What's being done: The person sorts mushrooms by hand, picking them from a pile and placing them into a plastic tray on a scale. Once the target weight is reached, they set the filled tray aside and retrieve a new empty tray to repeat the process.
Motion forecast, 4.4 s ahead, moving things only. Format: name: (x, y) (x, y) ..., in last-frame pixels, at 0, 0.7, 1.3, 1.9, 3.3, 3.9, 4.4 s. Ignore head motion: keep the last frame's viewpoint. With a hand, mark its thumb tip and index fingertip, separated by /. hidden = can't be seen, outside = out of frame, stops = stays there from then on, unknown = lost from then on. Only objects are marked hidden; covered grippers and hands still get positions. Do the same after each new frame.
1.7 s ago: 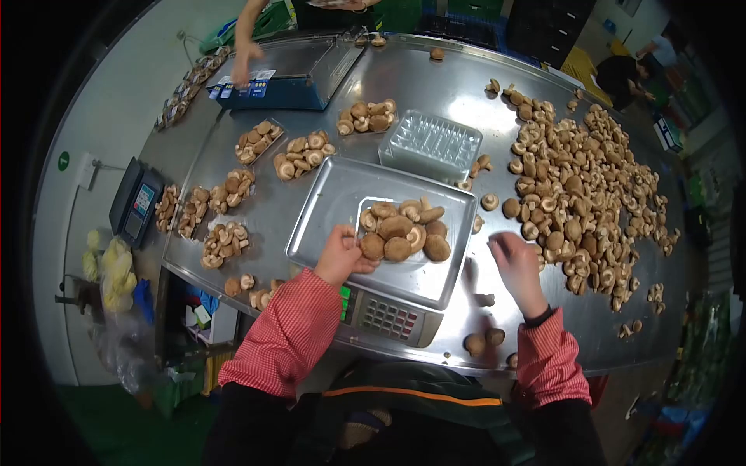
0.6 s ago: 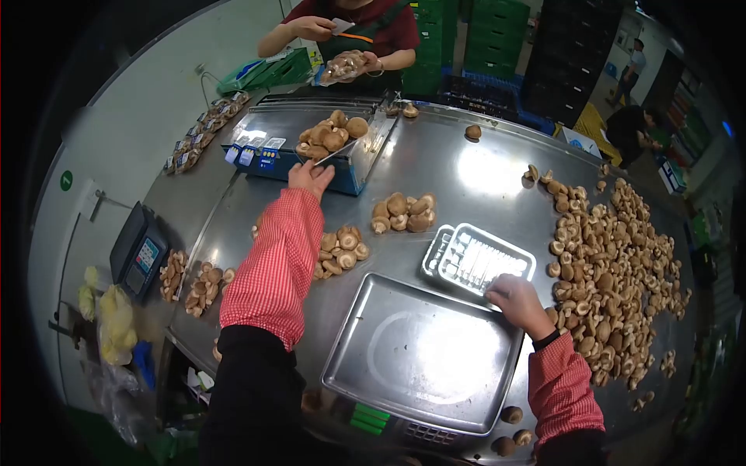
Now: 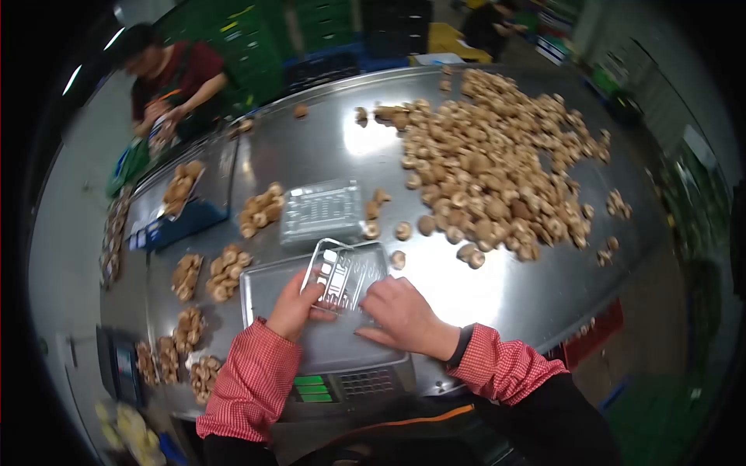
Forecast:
clear plastic tray: (344, 277) (533, 282) (516, 258) (512, 289) (341, 303) stops
bunch of brown mushrooms: hidden (463, 222) (513, 248) (511, 284) (340, 299) stops
left hand: (325, 283)/(331, 271) (473, 251)/(451, 203) (513, 281)/(508, 233) (517, 295)/(492, 251) (312, 348)/(309, 339) (298, 306)/(295, 285) (265, 321)/(271, 301)
right hand: (373, 320)/(375, 298) (564, 276)/(562, 274) (537, 253)/(529, 256) (536, 281)/(520, 279) (384, 313)/(386, 300) (340, 358)/(328, 347) (449, 297)/(454, 277)

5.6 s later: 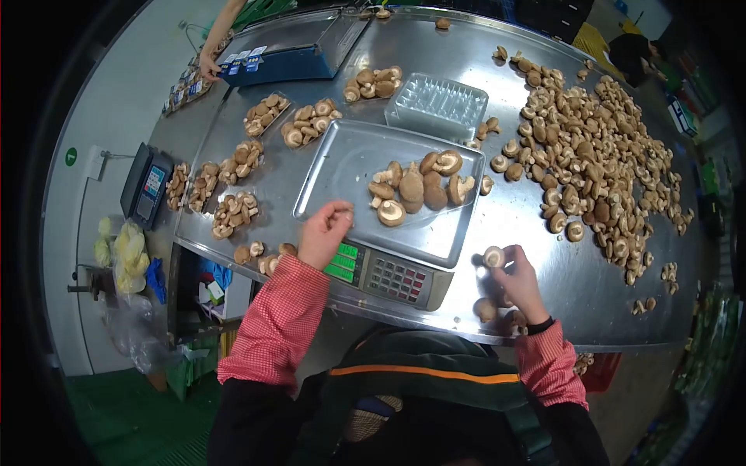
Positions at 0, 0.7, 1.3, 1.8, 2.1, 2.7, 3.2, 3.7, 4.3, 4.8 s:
clear plastic tray: (420, 188) (416, 180) (391, 172) (309, 53) (299, 33) (323, 8) stops
clear plastic tray: (439, 101) (439, 101) (439, 101) (446, 103) (444, 105) (436, 107) (543, 235) (555, 241) (553, 234) (547, 248)
bunch of brown mushrooms: (420, 184) (414, 178) (391, 170) (308, 50) (298, 32) (323, 8) stops
bunch of brown mushrooms: hidden hidden hidden hidden hidden hidden (566, 180) (551, 186) (571, 225) (564, 243)
left hand: (349, 216)/(351, 209) (380, 222)/(369, 213) (347, 203)/(348, 181) (287, 84)/(284, 79) (286, 55)/(291, 52) (376, 93)/(385, 98) (552, 213)/(553, 191) (527, 183)/(550, 143) (561, 250)/(569, 202) (550, 296)/(581, 277)
right hand: (493, 267)/(502, 256) (443, 206)/(430, 193) (475, 156)/(475, 150) (447, 129)/(450, 127) (444, 128)/(445, 126) (443, 130)/(447, 129) (565, 260)/(563, 250) (592, 254)/(590, 250) (584, 240)/(576, 239) (583, 258)/(572, 249)

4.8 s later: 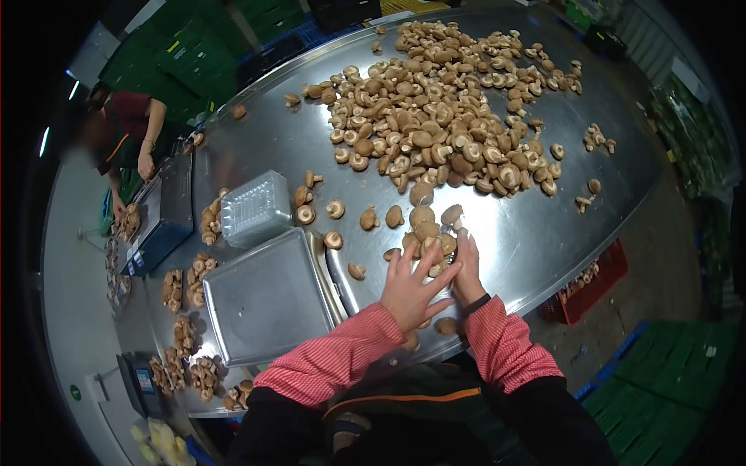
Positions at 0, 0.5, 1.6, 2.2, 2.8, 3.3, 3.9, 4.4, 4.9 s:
clear plastic tray: (431, 242) (324, 275) (289, 285) stops
bunch of brown mushrooms: (429, 236) (320, 276) (268, 294) stops
large brown mushroom: hidden hidden (277, 244) (264, 274) (264, 274) hidden hidden hidden hidden
round brown mushroom: hidden hidden hidden hidden hidden (222, 306) (258, 328) (298, 365) (243, 395)
left hand: (444, 299)/(458, 263) (312, 248)/(308, 234) (278, 308)/(243, 276) (245, 310)/(230, 284) (214, 315)/(220, 294) (207, 311)/(217, 291) (269, 336)/(250, 326) (306, 378)/(288, 353) (250, 399)/(231, 388)
right hand: (464, 229)/(449, 229) (337, 273)/(336, 273) (277, 259)/(273, 232) (265, 238)/(266, 238) (353, 264)/(350, 247) (231, 317)/(221, 300) (273, 304)/(273, 301) (312, 360)/(312, 340) (408, 329)/(405, 314)

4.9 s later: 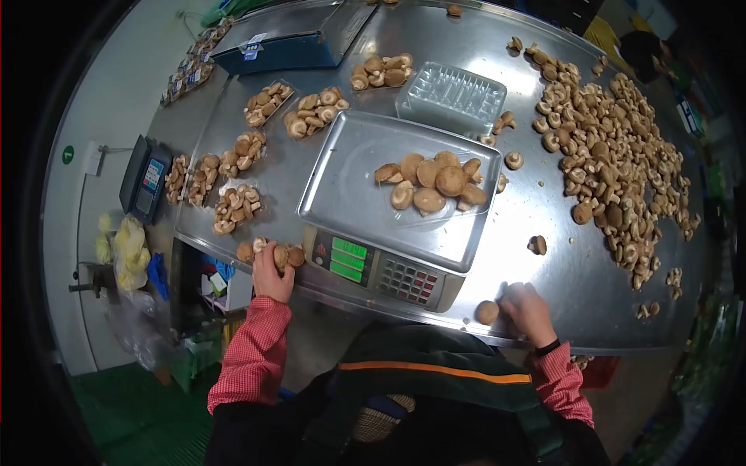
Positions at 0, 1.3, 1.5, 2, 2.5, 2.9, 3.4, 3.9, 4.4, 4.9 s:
left hand: (285, 265)/(273, 241) (380, 188)/(379, 165) (386, 192)/(385, 168) (375, 211)/(374, 198) (387, 213)/(377, 206) (378, 209)/(373, 197) (379, 212)/(373, 200) (376, 212)/(374, 198) (376, 212)/(373, 199) (374, 210)/(370, 192)
right hand: (505, 304)/(511, 289) (487, 193)/(494, 179) (486, 195)/(491, 182) (392, 237)/(399, 224) (410, 229)/(402, 211) (448, 229)/(453, 220) (430, 213)/(441, 212) (431, 216)/(443, 223) (430, 215)/(441, 215) (441, 223)/(448, 220)

